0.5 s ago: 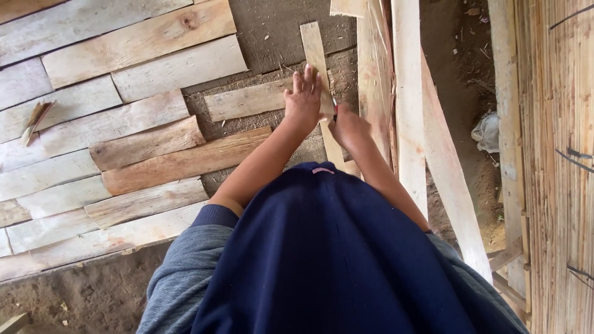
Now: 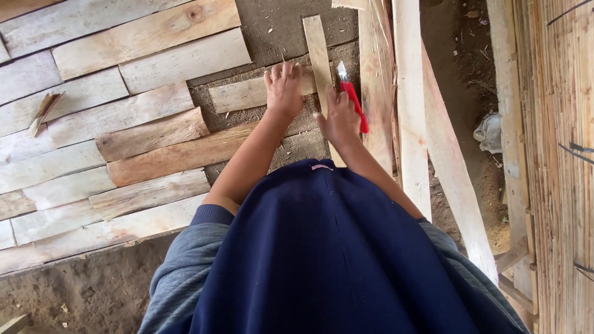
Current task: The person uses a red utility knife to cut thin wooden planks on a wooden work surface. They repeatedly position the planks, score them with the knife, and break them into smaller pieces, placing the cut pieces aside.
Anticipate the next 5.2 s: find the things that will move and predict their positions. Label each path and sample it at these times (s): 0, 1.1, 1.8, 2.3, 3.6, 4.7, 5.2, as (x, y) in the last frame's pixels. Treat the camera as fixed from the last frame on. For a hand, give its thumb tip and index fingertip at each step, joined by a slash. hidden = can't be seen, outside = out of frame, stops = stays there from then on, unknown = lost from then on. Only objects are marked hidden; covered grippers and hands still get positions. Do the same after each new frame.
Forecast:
short pale wooden plank: (260, 91) (244, 96) (262, 166) (266, 165) (261, 162) stops
left hand: (287, 95)/(299, 67) (228, 107)/(198, 97) (198, 201)/(194, 186) (227, 189)/(224, 185) (256, 194)/(243, 174) (257, 193)/(243, 173) (297, 175)/(296, 156)
right hand: (316, 116)/(329, 83) (280, 133)/(277, 106) (271, 185)/(257, 159) (294, 164)/(292, 150) (302, 151)/(308, 142) (301, 152)/(306, 142) (338, 136)/(346, 126)

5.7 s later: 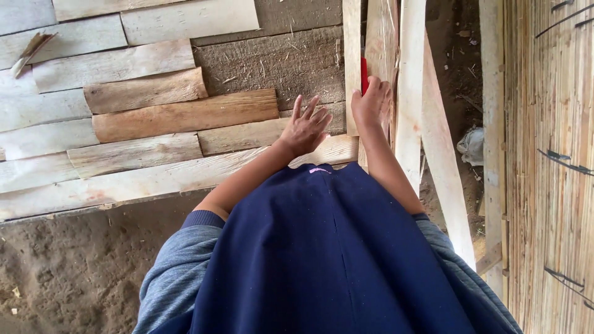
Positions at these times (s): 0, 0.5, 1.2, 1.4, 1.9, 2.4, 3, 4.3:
red utility knife: (364, 76) (362, 71) (349, 63) (350, 65) (344, 54) (254, 91) (205, 87) (229, 79)
long narrow wooden strip: (352, 58) (352, 58) (339, 55) stops
short brown wooden plank: (145, 90) (145, 90) (145, 90) (145, 90) (145, 90) (145, 90) (145, 90) (159, 99)
left hand: (326, 135)/(331, 116) (324, 132)/(328, 117) (327, 132)/(335, 112) (325, 130)/(335, 113) (301, 133)/(308, 115) (213, 128)/(201, 106) (149, 111)/(131, 90) (147, 96)/(129, 82)
right hand: (357, 93)/(368, 82) (354, 90)/(368, 79) (349, 82)/(345, 75) (353, 84)/(351, 69) (342, 66)/(347, 48) (241, 101)/(246, 94) (188, 95)/(193, 94) (201, 82)/(203, 76)

